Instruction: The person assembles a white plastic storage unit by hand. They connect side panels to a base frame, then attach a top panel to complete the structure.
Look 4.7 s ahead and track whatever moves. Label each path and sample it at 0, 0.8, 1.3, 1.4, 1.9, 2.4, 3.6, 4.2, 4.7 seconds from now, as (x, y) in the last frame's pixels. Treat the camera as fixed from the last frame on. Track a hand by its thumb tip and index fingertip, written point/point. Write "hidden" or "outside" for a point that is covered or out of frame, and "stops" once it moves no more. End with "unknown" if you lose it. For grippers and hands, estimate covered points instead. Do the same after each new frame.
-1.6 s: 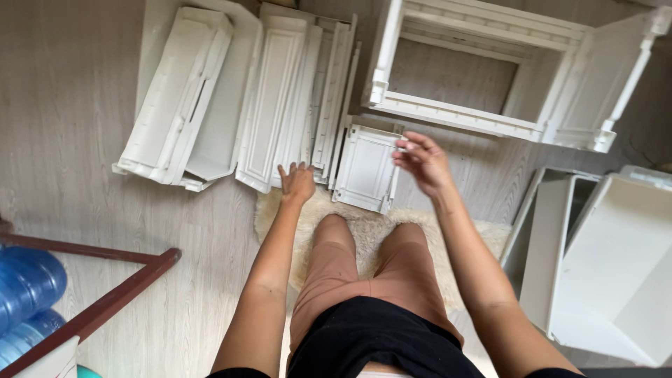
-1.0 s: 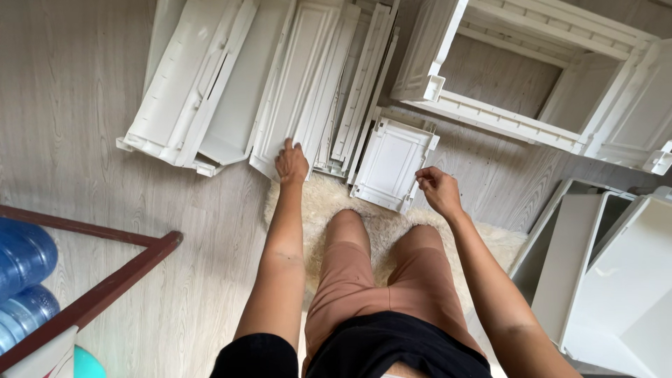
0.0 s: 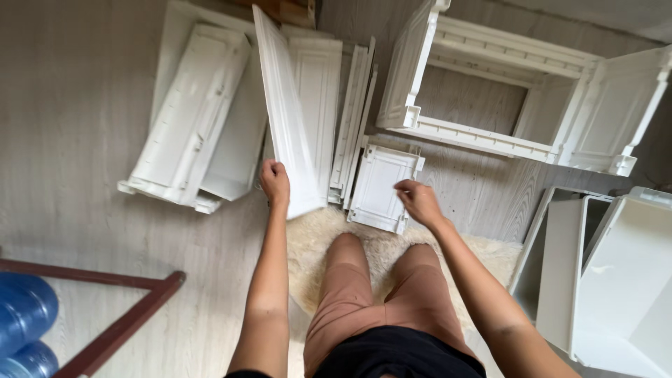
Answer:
white plastic storage unit frame: (504, 97) (504, 97) (497, 103) (492, 117) (477, 148) (491, 152) (520, 127) (543, 74) (553, 52)
long white plastic panel: (286, 116) (541, 58) outside outside (555, 110) (503, 135) (535, 97) (566, 8) outside
left hand: (278, 163)/(276, 162) (387, 111)/(378, 77) (380, 105)/(379, 79) (374, 123)/(372, 99) (361, 171)/(361, 154) (379, 139)/(371, 113) (398, 97)/(419, 61) outside outside
right hand: (396, 191)/(394, 187) (514, 151)/(516, 144) outside outside (603, 130)/(579, 121) (541, 160)/(523, 145) (620, 168)/(649, 144) outside outside

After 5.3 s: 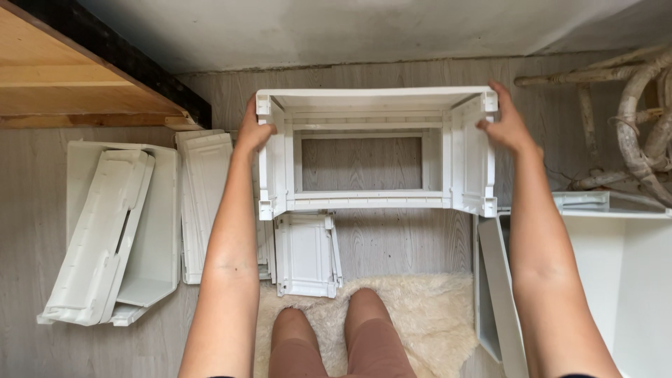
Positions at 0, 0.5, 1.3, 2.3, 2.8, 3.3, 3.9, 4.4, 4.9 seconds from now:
white plastic storage unit frame: (373, 158) (376, 110) (360, 118) (385, 135) stops
long white plastic panel: (376, 102) (382, 47) (360, 75) (388, 63) (401, 58) stops
small white plastic side panel: (307, 254) (307, 254) (307, 254) (307, 254) (307, 254) (321, 276) (330, 273) (182, 321) (187, 302)
long white plastic rail: hidden hidden hidden (237, 256) (237, 256) (237, 256) (237, 256) (241, 248) (221, 282)
left hand: (274, 123)/(260, 87) (267, 55)/(266, 28) (272, 84)/(263, 67) (261, 277)/(251, 249) (263, 286)/(257, 256) (292, 298)/(287, 277) (297, 297)/(288, 284) (163, 359)/(144, 350) (173, 335)/(148, 323)
right hand: (480, 120)/(490, 79) (494, 50)/(495, 16) (450, 65)/(470, 43) (409, 204)/(412, 182) (359, 227)/(357, 207) (366, 237)/(368, 226) (331, 267)/(341, 256) (266, 271)/(283, 253) (286, 276)/(286, 269)

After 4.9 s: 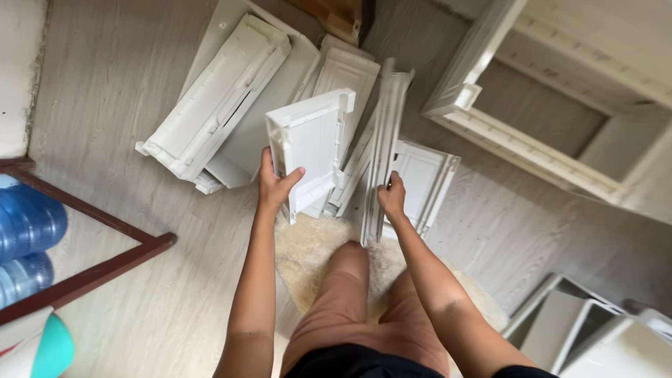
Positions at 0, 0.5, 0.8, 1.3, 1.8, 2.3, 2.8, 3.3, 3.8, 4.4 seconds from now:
small white plastic side panel: (312, 150) (387, 111) (444, 133) (503, 65) (504, 162) (531, 88) (379, 54) (488, 96) (329, 82) (314, 185)
long white plastic rail: (384, 152) outside outside outside outside outside outside outside outside outside
left hand: (302, 170)/(283, 146) (350, 177)/(320, 131) (417, 207)/(392, 137) (439, 155)/(449, 110) (469, 175)/(437, 98) (468, 178)/(469, 145) (429, 143)/(442, 114) (456, 151)/(455, 135) (390, 120)/(407, 104) (361, 183)/(439, 252)
right hand: (385, 186)/(388, 180) (510, 194)/(556, 161) (625, 250)/outside (622, 248)/outside (653, 262)/outside (584, 233)/(645, 201) (600, 269)/outside (600, 257)/outside (535, 276)/(597, 235) (526, 280)/(591, 237)

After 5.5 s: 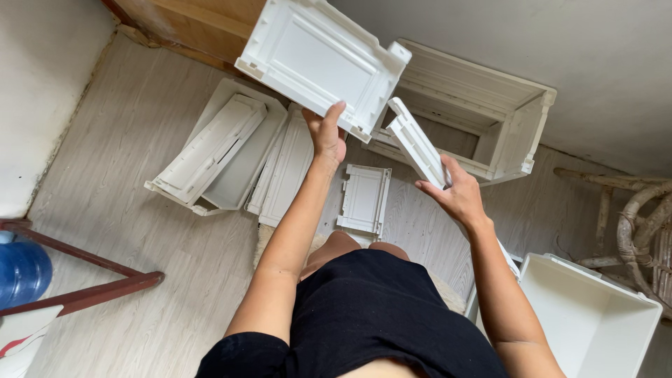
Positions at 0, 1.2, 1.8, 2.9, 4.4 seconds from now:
small white plastic side panel: (323, 63) (333, 83) (354, 123) (400, 88) (499, 82)
long white plastic rail: (433, 168) (421, 191) (467, 184) (505, 86) (639, 83)
small white plastic side panel: (364, 198) (364, 198) (364, 198) (364, 198) (528, 185)
left hand: (341, 106)/(318, 91) (364, 105)/(361, 97) (306, 144)/(311, 133) (383, 104)/(372, 78) (587, 130)/(604, 110)
right hand: (417, 184)/(437, 156) (395, 173)/(420, 144) (425, 173)/(440, 144) (475, 79)/(477, 62) (582, 212)/(583, 201)

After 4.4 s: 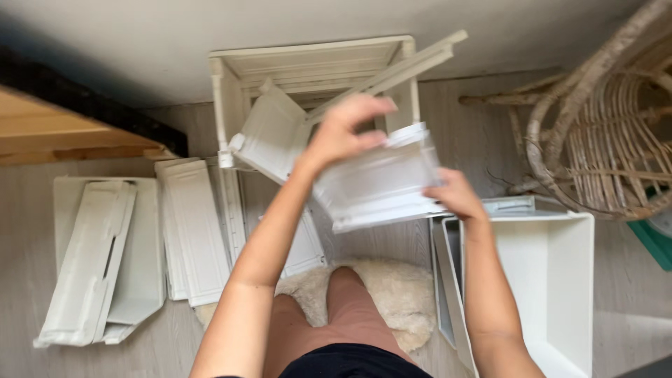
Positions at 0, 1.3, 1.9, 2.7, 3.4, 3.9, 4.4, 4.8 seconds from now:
small white plastic side panel: (273, 131) (121, 223) (39, 300) (11, 377) (10, 366) outside (11, 349) (3, 358)
long white plastic rail: (383, 79) (344, 154) (234, 212) (121, 212) (125, 198) (120, 201) (153, 203) (148, 216)
small white plastic side panel: (380, 181) (609, 155) (462, 135) (357, 143) (332, 147) (337, 156) (372, 220) (368, 230)
left hand: (372, 136)/(374, 113) (363, 161)/(421, 129) (268, 215)/(300, 191) (157, 197)/(153, 153) (159, 186)/(161, 142) (157, 185)/(164, 140) (187, 188)/(206, 155) (190, 197)/(208, 168)
right hand: (425, 191)/(423, 178) (558, 235)/(566, 195) (428, 205)/(442, 186) (359, 237)/(371, 219) (335, 245)/(341, 229) (333, 252)/(336, 233) (334, 232)/(316, 213) (340, 228)/(314, 215)

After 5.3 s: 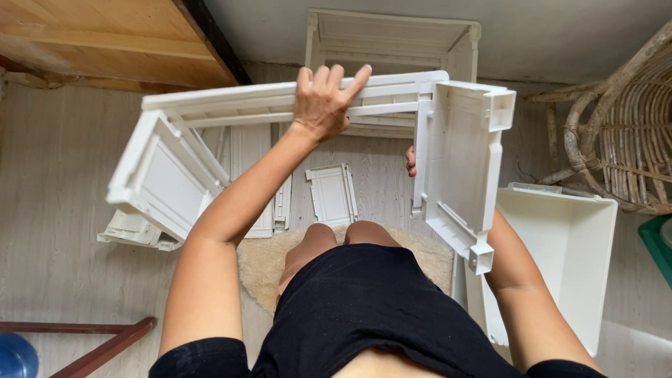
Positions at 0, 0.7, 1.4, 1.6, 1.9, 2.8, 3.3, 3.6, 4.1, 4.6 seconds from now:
small white plastic side panel: (166, 178) (185, 175) (279, 167) (279, 122) (286, 56) (295, 57) (303, 84) (279, 68) (286, 57) (282, 40)
long white plastic rail: (294, 102) (297, 107) (378, 112) (389, 65) (391, 23) (387, 24) (387, 50) (375, 31) (384, 25) (387, 15)
small white plastic side panel: (462, 168) (422, 179) (491, 164) (523, 117) (505, 54) (493, 52) (490, 82) (486, 64) (499, 55) (510, 46)
left hand: (335, 95)/(366, 68) (340, 114)/(371, 87) (267, 153)/(257, 137) (262, 92)/(257, 77) (279, 7)/outside (291, 2)/outside (294, 31)/(286, 26) (265, 135)/(261, 122) (310, 133)/(285, 124) (288, 100)/(284, 97)
right hand: (461, 142)/(423, 139) (443, 161)/(457, 128) (515, 129)/(519, 93) (545, 72)/(553, 45) (517, 3)/outside (499, 38)/(520, 7) (497, 58)/(512, 36) (519, 92)/(525, 83) (465, 123)/(486, 110) (487, 104)/(495, 103)

